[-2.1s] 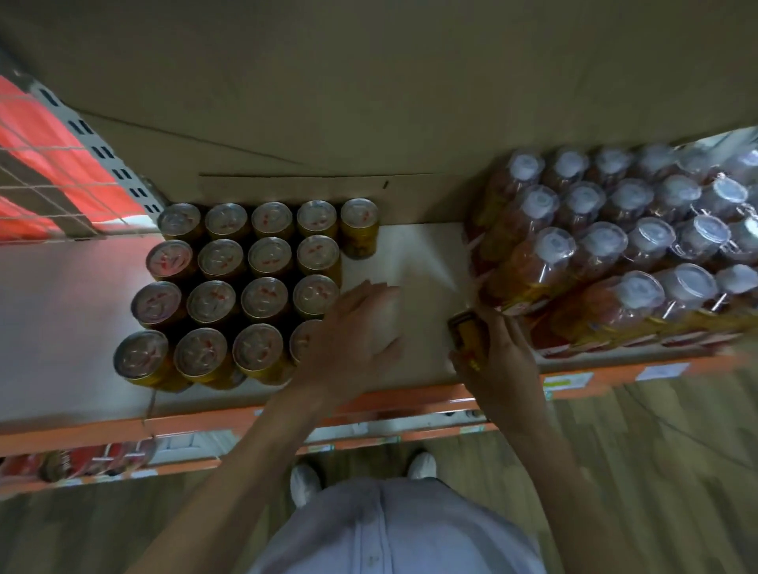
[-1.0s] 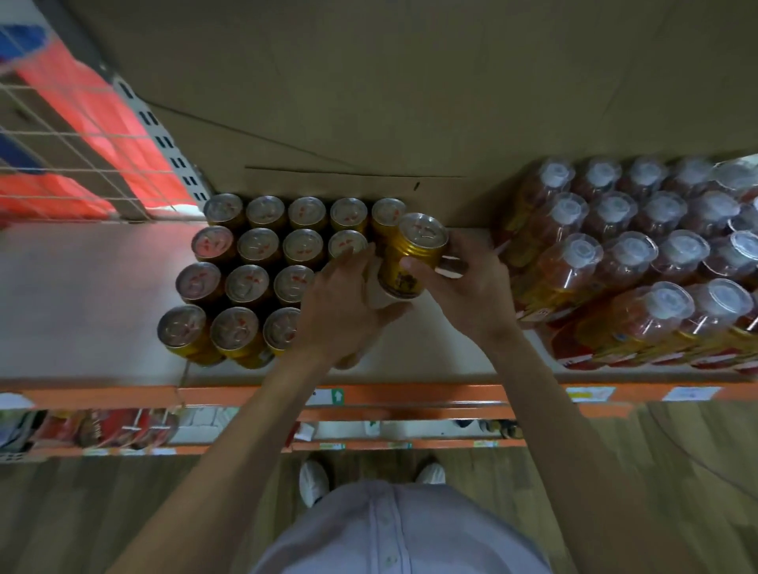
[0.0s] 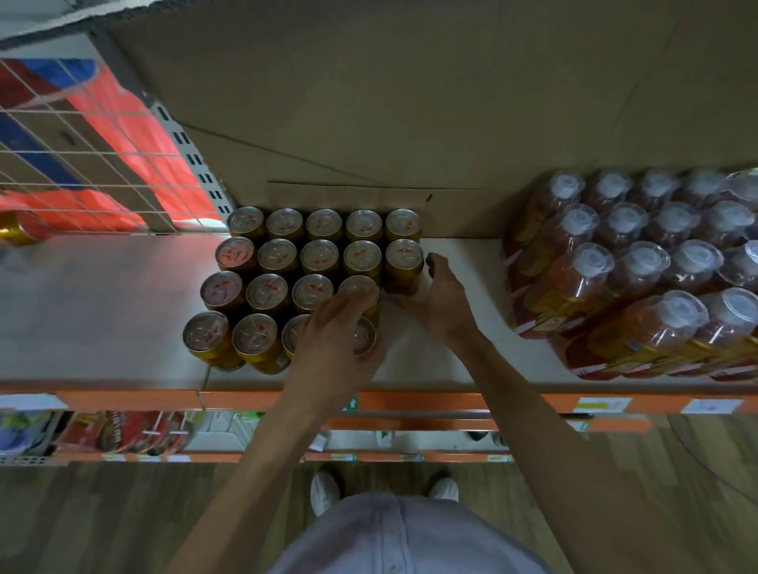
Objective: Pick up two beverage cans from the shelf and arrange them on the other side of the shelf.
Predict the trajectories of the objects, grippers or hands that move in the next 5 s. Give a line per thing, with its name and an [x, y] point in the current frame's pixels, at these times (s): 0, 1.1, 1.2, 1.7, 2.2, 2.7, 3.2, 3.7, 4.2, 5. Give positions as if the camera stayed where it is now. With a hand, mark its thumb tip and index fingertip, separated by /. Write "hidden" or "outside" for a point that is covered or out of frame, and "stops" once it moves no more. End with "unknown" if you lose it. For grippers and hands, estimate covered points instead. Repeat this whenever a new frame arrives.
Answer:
left hand: [385, 342]/[376, 295] [365, 504]/[350, 443] [321, 519]/[300, 459] outside outside outside outside outside outside outside
right hand: [390, 294]/[426, 258] [413, 441]/[417, 370] [363, 458]/[364, 391] outside/[41, 511] outside outside outside outside outside outside

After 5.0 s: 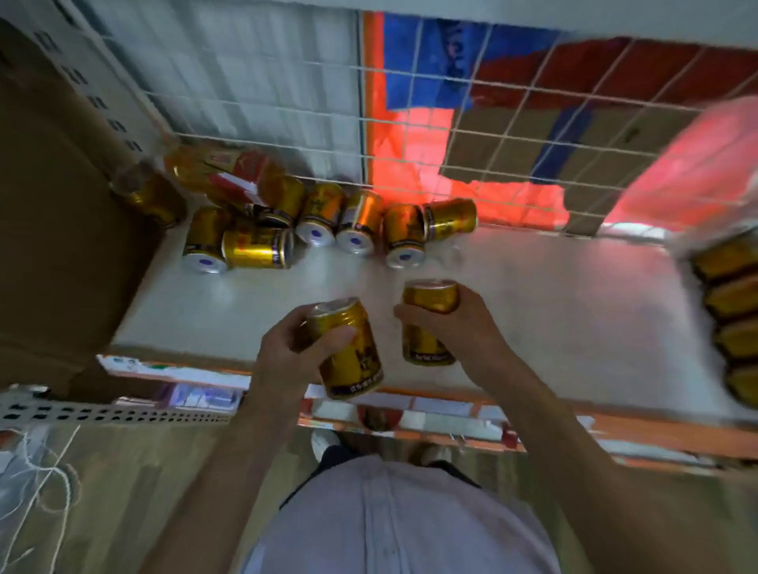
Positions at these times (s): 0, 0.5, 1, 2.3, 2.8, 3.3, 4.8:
gold Red Bull can: [346, 348] [505, 406] [631, 487] outside outside outside outside
gold Red Bull can: [430, 322] [581, 415] [736, 564] outside outside outside outside
left hand: [348, 335]/[341, 312] [560, 406]/[525, 368] [698, 516]/[660, 459] outside outside outside outside
right hand: [394, 308]/[411, 291] [564, 391]/[575, 383] [725, 516]/[734, 519] outside outside outside outside

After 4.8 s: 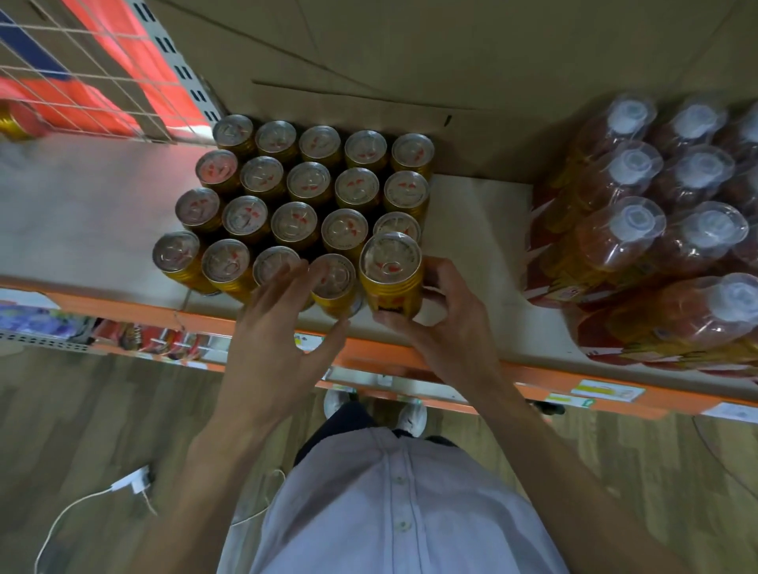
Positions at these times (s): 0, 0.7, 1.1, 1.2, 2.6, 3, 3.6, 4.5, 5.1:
gold Red Bull can: [392, 275] [386, 289] stops
left hand: [347, 322]/[326, 264] [355, 352]/[335, 286] [349, 363]/[338, 293] [326, 358]/[314, 288] outside outside outside outside outside
right hand: [375, 315]/[409, 268] [373, 324]/[403, 286] [369, 347]/[403, 277] [343, 347]/[372, 271] outside outside outside outside outside

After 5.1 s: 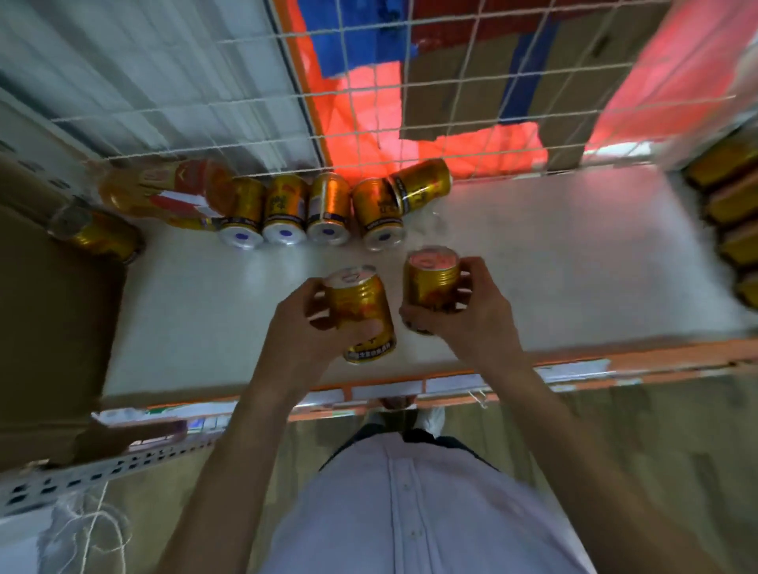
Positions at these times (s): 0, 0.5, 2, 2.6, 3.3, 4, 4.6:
gold Red Bull can: [360, 314] [507, 360] outside outside outside outside outside
gold Red Bull can: [431, 288] [595, 390] outside outside outside outside outside
left hand: [383, 332]/[352, 288] [526, 382]/[514, 330] outside outside outside outside outside
right hand: [404, 312]/[443, 272] [552, 382]/[621, 378] outside outside outside outside outside

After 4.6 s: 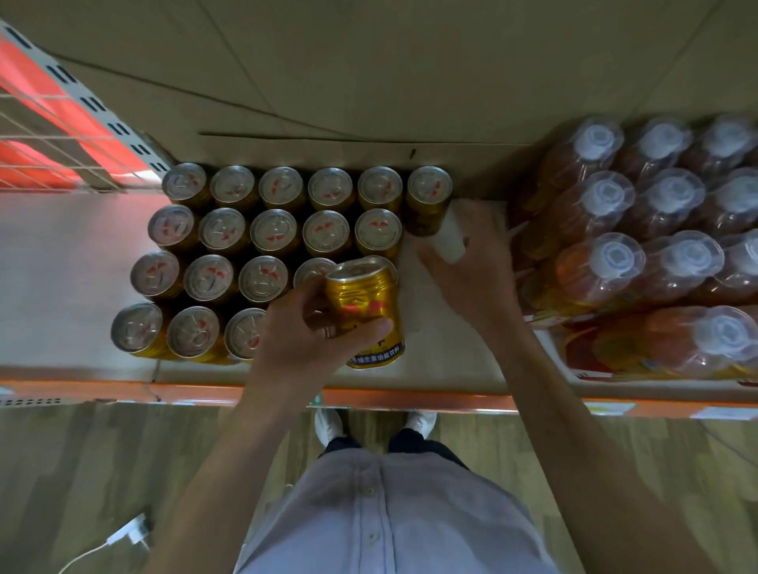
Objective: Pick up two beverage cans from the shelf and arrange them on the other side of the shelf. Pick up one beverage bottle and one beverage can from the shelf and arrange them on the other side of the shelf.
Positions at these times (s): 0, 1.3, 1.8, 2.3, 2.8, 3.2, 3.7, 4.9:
gold Red Bull can: [366, 314] [431, 236] [430, 236] [427, 242] stops
left hand: [392, 326]/[363, 291] [387, 280]/[373, 223] [411, 297]/[398, 244] [402, 344]/[386, 285] [110, 557]/[80, 483] outside outside outside
right hand: [420, 246]/[455, 208] [409, 265]/[442, 235] [412, 264]/[444, 237] [420, 315]/[453, 257] [166, 504]/[152, 420] outside outside outside

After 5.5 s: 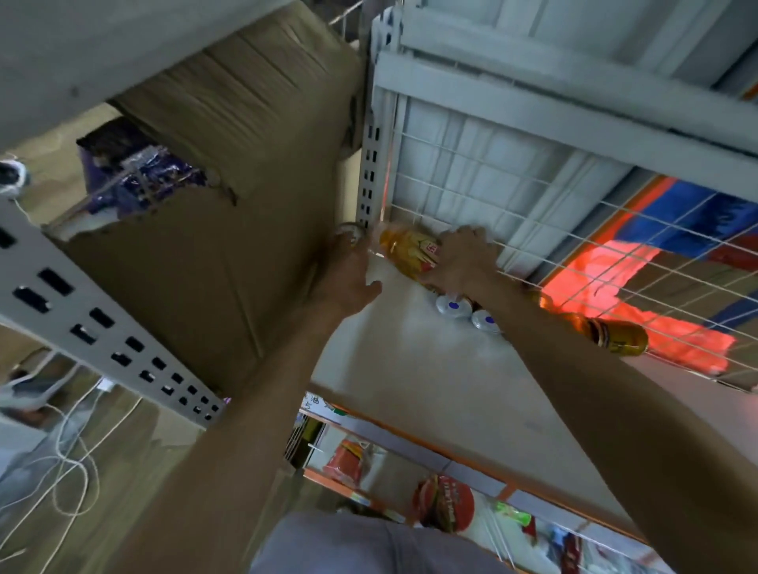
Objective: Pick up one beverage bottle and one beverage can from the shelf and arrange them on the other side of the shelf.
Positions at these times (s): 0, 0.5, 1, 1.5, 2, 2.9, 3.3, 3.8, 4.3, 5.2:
gold Red Bull can: [347, 240] [354, 251] [383, 355] [421, 386] [678, 553] outside outside outside outside outside
orange drink bottle with clear cap: [415, 251] [431, 290] [429, 331] [469, 367] [647, 522] outside outside outside outside outside
left hand: [381, 284]/[376, 241] [369, 267]/[374, 238] [394, 381]/[383, 332] [430, 417]/[405, 381] [663, 563]/[612, 507] outside outside outside outside outside
right hand: [409, 274]/[441, 249] [415, 324]/[448, 299] [407, 371]/[423, 327] [457, 402]/[485, 377] [703, 572]/[687, 535] outside outside outside outside outside

